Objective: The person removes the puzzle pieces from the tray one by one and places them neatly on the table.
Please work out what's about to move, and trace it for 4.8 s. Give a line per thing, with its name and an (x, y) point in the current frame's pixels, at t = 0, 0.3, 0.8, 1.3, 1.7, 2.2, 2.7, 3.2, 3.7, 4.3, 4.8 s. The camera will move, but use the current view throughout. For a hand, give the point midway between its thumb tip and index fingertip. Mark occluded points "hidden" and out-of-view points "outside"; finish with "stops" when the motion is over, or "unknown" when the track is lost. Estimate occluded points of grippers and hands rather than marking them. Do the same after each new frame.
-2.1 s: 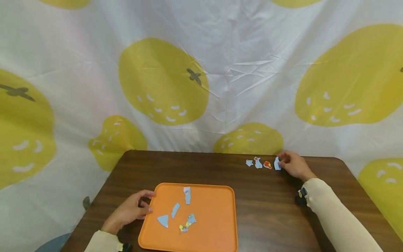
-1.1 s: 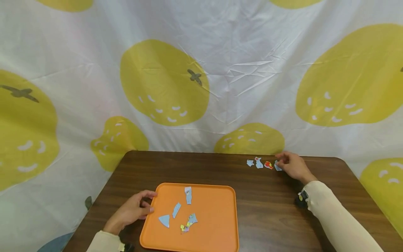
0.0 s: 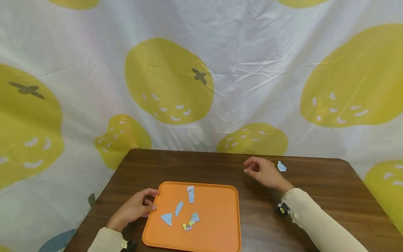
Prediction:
blue and yellow puzzle piece: (191, 222) (191, 222) (191, 222) (191, 222) (191, 222) (192, 223) (195, 218) (197, 212) (205, 207) (221, 192) (235, 182)
right hand: (244, 166) (233, 173) (212, 190) (196, 207) (194, 215) (194, 214) (194, 212) (197, 207) (205, 200) (220, 185) (234, 175)

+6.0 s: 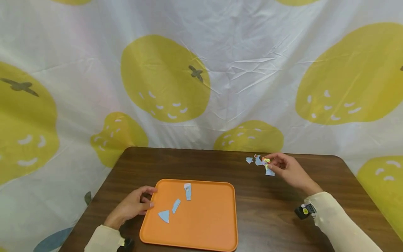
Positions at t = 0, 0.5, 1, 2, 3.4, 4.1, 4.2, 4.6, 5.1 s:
blue and yellow puzzle piece: (268, 167) (281, 162) (287, 162) (286, 162) hidden (286, 163) stops
right hand: (264, 160) (277, 157) (283, 156) (283, 156) (266, 158) (246, 162) (243, 162) (233, 166) (219, 170)

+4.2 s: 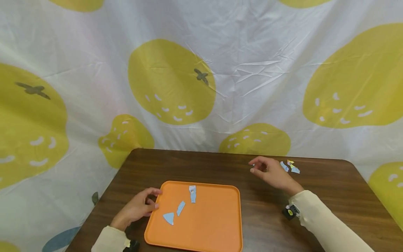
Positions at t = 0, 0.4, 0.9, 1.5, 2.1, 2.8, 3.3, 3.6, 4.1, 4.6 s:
right hand: (249, 166) (238, 169) (224, 173) (210, 176) (199, 184) (195, 190) (194, 191) (193, 194) (193, 196) (196, 192)

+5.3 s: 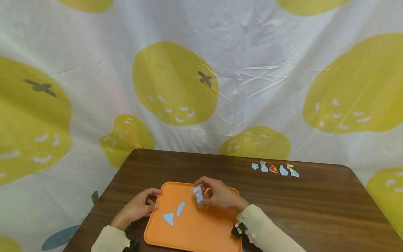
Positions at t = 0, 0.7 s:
blue and white rectangular puzzle piece: (198, 195) (214, 192)
right hand: (199, 192) (214, 187)

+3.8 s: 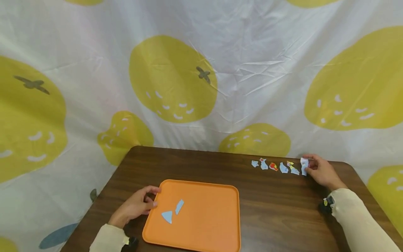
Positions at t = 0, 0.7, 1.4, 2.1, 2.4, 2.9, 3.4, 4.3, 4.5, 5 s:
right hand: (300, 161) (300, 162) (294, 160) (280, 162) (271, 164) (255, 166) (238, 170) (205, 182) (199, 186) (187, 195)

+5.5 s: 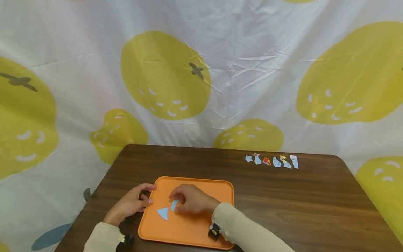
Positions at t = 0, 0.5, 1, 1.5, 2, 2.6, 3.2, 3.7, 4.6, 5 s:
narrow light blue puzzle piece: (174, 204) (174, 204) (174, 207) (175, 208) (180, 202) (190, 187) (208, 183) (224, 176) (255, 167) (272, 164)
right hand: (177, 200) (179, 199) (179, 202) (181, 202) (183, 196) (194, 185) (209, 177) (223, 171) (252, 163) (268, 158)

